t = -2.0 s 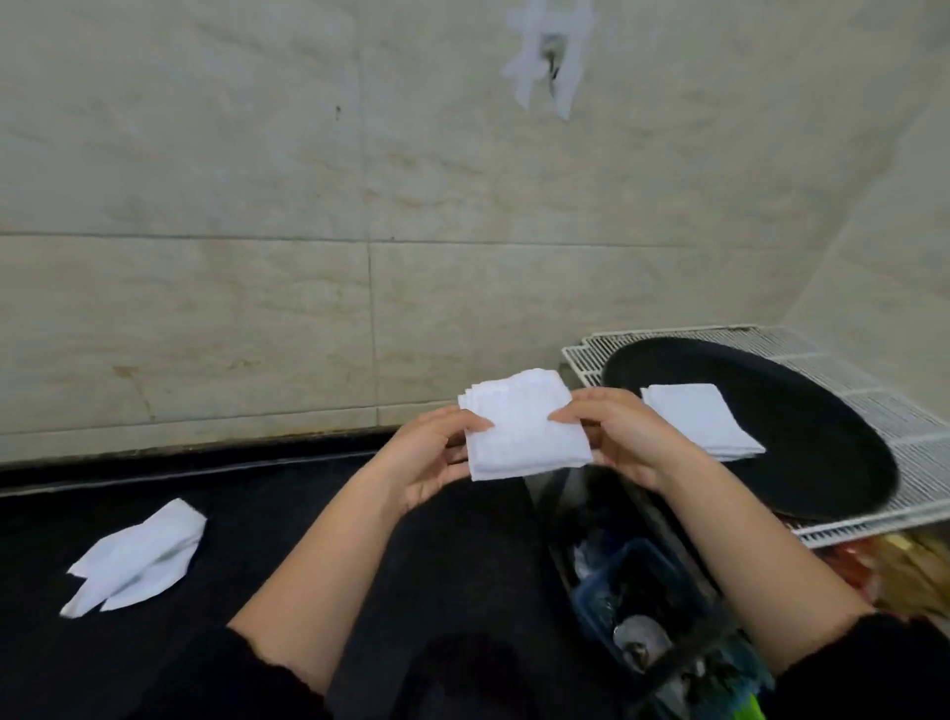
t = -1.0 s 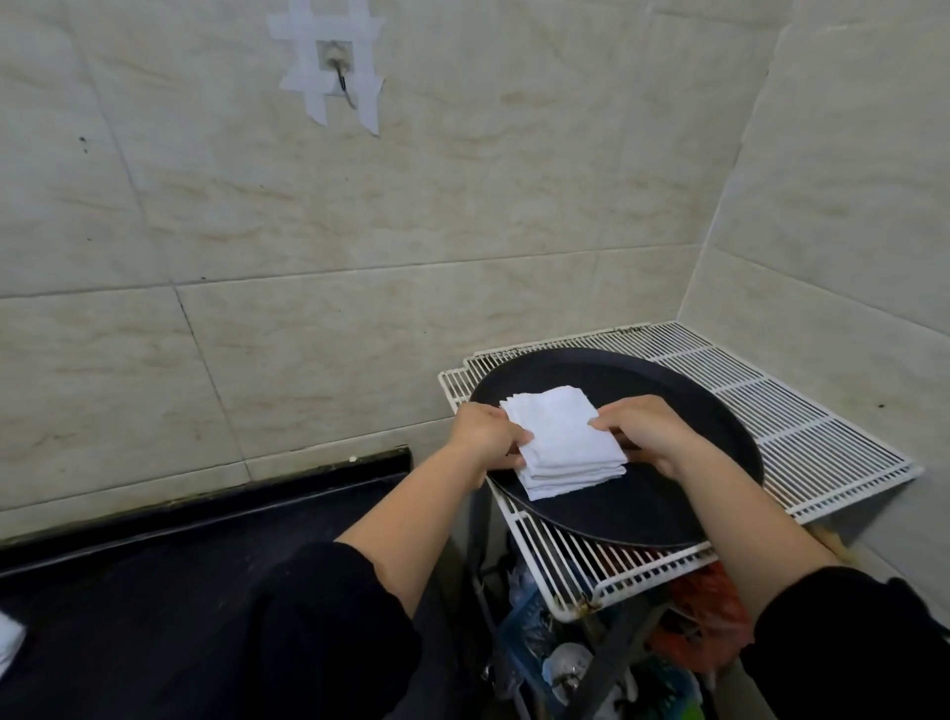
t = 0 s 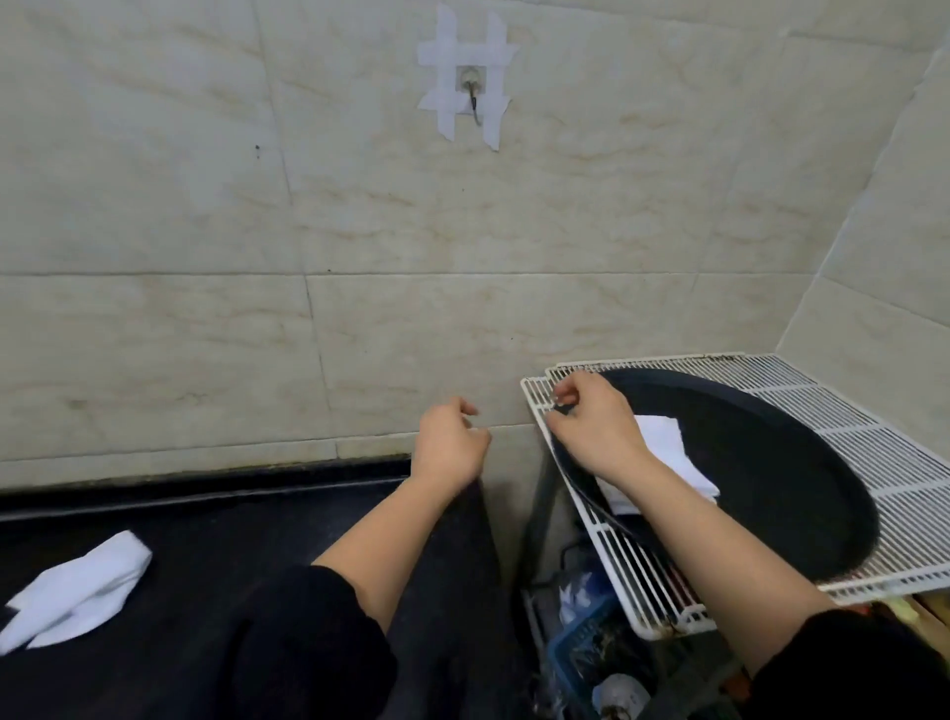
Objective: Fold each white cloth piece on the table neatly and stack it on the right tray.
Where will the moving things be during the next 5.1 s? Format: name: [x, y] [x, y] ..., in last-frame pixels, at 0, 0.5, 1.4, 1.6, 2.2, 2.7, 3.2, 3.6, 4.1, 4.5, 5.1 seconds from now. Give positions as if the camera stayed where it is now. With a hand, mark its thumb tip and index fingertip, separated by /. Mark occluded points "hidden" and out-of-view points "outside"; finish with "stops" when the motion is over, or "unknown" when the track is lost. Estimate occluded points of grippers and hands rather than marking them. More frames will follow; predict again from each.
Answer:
left hand: [475, 428]/[470, 413] [190, 621]/[187, 607] outside outside outside outside outside outside outside outside outside
right hand: [549, 415]/[550, 400] [267, 593]/[277, 573] outside outside outside outside outside outside outside outside outside

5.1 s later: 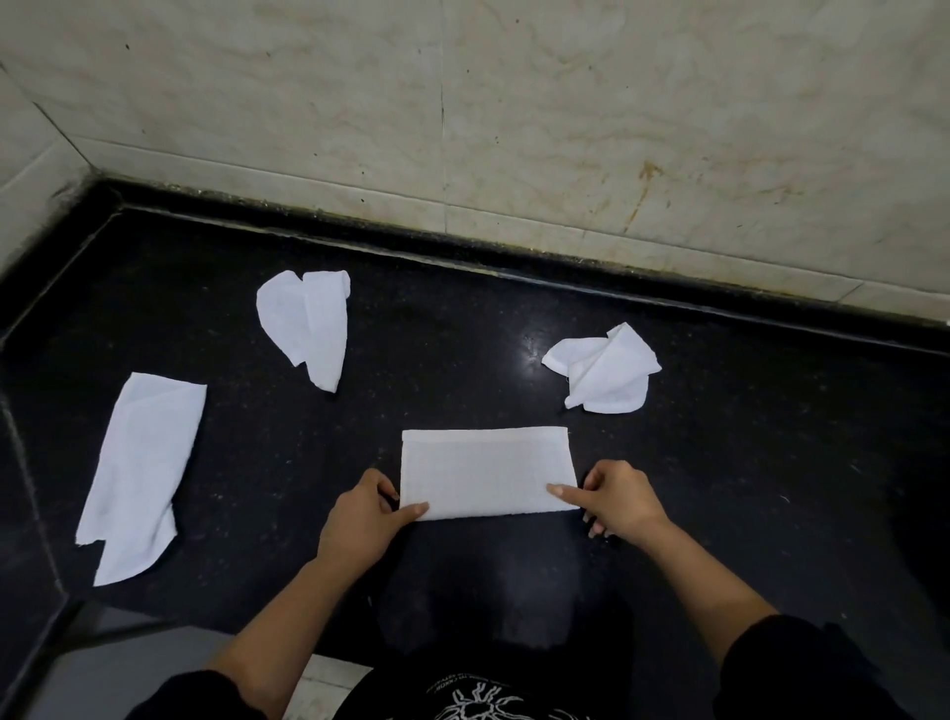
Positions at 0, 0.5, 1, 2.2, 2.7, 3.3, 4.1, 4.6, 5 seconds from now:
white square cloth: [488, 472] [486, 475] [486, 474] [441, 471] [443, 475] [435, 464] [773, 523] outside outside
left hand: [426, 503]/[393, 496] [419, 513]/[392, 492] [420, 506]/[393, 492] [398, 491]/[395, 496] [411, 500]/[396, 496] [413, 467]/[419, 480] [726, 510]/[725, 498] outside outside
right hand: [546, 489]/[588, 498] [549, 504]/[568, 512] [554, 472]/[558, 471] [419, 484]/[414, 490] [497, 466]/[496, 467] [438, 444]/[443, 435] [825, 530]/[816, 509] outside outside

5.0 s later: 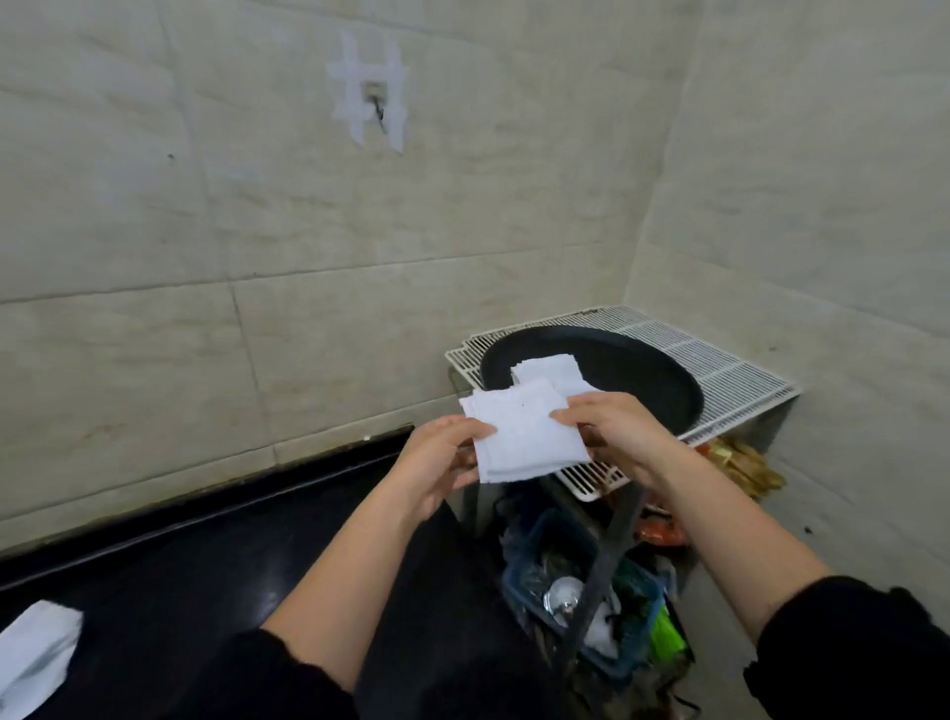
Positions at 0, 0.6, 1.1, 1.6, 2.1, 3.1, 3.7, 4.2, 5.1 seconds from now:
white square cloth: [524, 430] [568, 362] [561, 372] [566, 371] [566, 371] hidden hidden hidden hidden
white square cloth: [33, 656] [33, 656] [33, 656] [33, 656] [33, 656] [14, 672] outside outside outside
left hand: [493, 428]/[489, 422] [544, 366]/[535, 360] [540, 388]/[529, 378] [516, 375]/[501, 369] [305, 523]/[296, 518] outside outside outside outside
right hand: [554, 416]/[551, 411] [588, 357]/[584, 357] [578, 374]/[582, 380] [568, 344]/[570, 336] [359, 484]/[360, 473] [17, 652]/outside outside/[3, 624] outside [95, 680]/[76, 673]

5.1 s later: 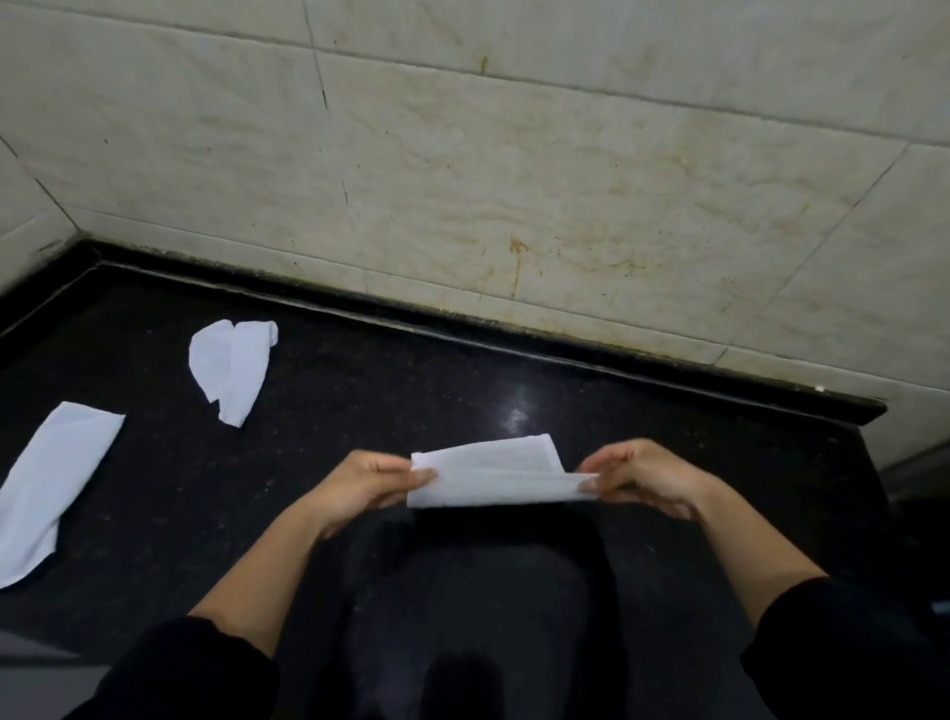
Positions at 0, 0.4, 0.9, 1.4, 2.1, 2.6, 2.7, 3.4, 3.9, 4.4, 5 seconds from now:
white square cloth: [494, 474] [494, 514] [491, 499] [488, 496] [487, 491] [490, 495] [489, 496] [465, 493] [449, 491] stops
left hand: [432, 479]/[428, 484] [433, 542]/[434, 537] [421, 479]/[426, 477] [418, 469]/[411, 478] [432, 515]/[409, 514] [433, 524]/[411, 517] [431, 524]/[409, 518] [420, 520]/[408, 524] stops
right hand: [589, 493]/[579, 478] [576, 542]/[569, 528] [545, 464]/[551, 455] [539, 453]/[549, 448] [548, 498]/[579, 502] [557, 512]/[568, 513] [554, 508]/[564, 510] [487, 479]/[494, 472] [436, 502]/[437, 486] [423, 510]/[424, 501] [488, 490]/[488, 491]

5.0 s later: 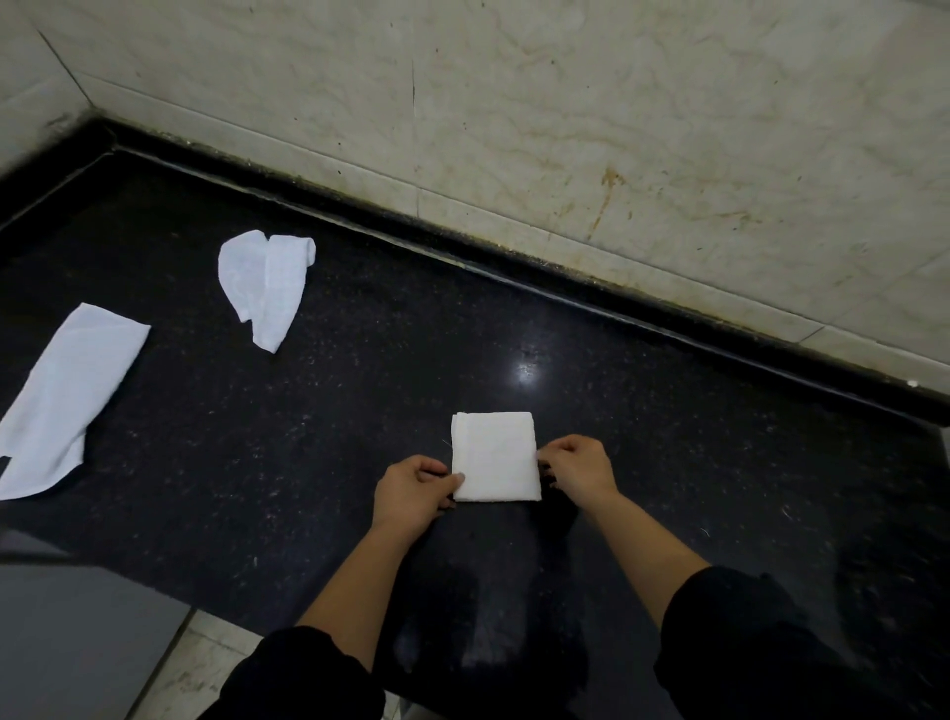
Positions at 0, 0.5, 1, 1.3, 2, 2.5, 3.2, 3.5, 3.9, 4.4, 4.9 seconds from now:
white square cloth: [494, 456] [487, 453] [526, 423] [630, 410] outside outside outside outside outside outside hidden
left hand: [460, 476]/[448, 473] [462, 489]/[452, 470] [506, 437]/[517, 432] [611, 416]/[611, 397] outside outside outside outside outside outside/[918, 453] [347, 527]/[326, 488]
right hand: [539, 454]/[539, 455] [508, 440]/[515, 427] [554, 407]/[565, 395] [686, 415]/[680, 396] outside outside outside outside outside outside [454, 510]/[452, 449]

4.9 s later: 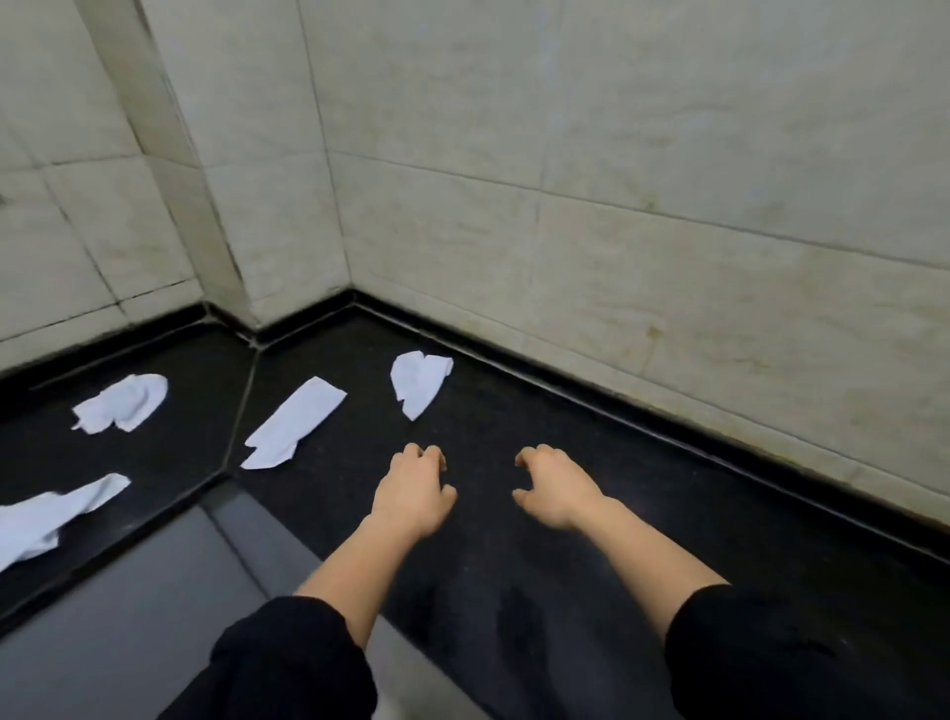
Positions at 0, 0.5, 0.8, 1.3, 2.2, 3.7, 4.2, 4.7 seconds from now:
white square cloth: [292, 422] [292, 422] [292, 422] [300, 424] [327, 382] [311, 423] [325, 435] [328, 438]
left hand: [443, 476]/[435, 457] [279, 445]/[277, 434] [239, 438]/[238, 435] [243, 434]/[241, 429] [270, 341]/[272, 347] [239, 412]/[248, 417] [280, 390]/[277, 398] [288, 393]/[281, 399]
right hand: [506, 487]/[512, 458] [345, 441]/[354, 420] [297, 438]/[306, 427] [245, 465]/[257, 447] [338, 351]/[336, 339] [326, 419]/[342, 431] [363, 404]/[366, 416] [367, 401]/[371, 412]

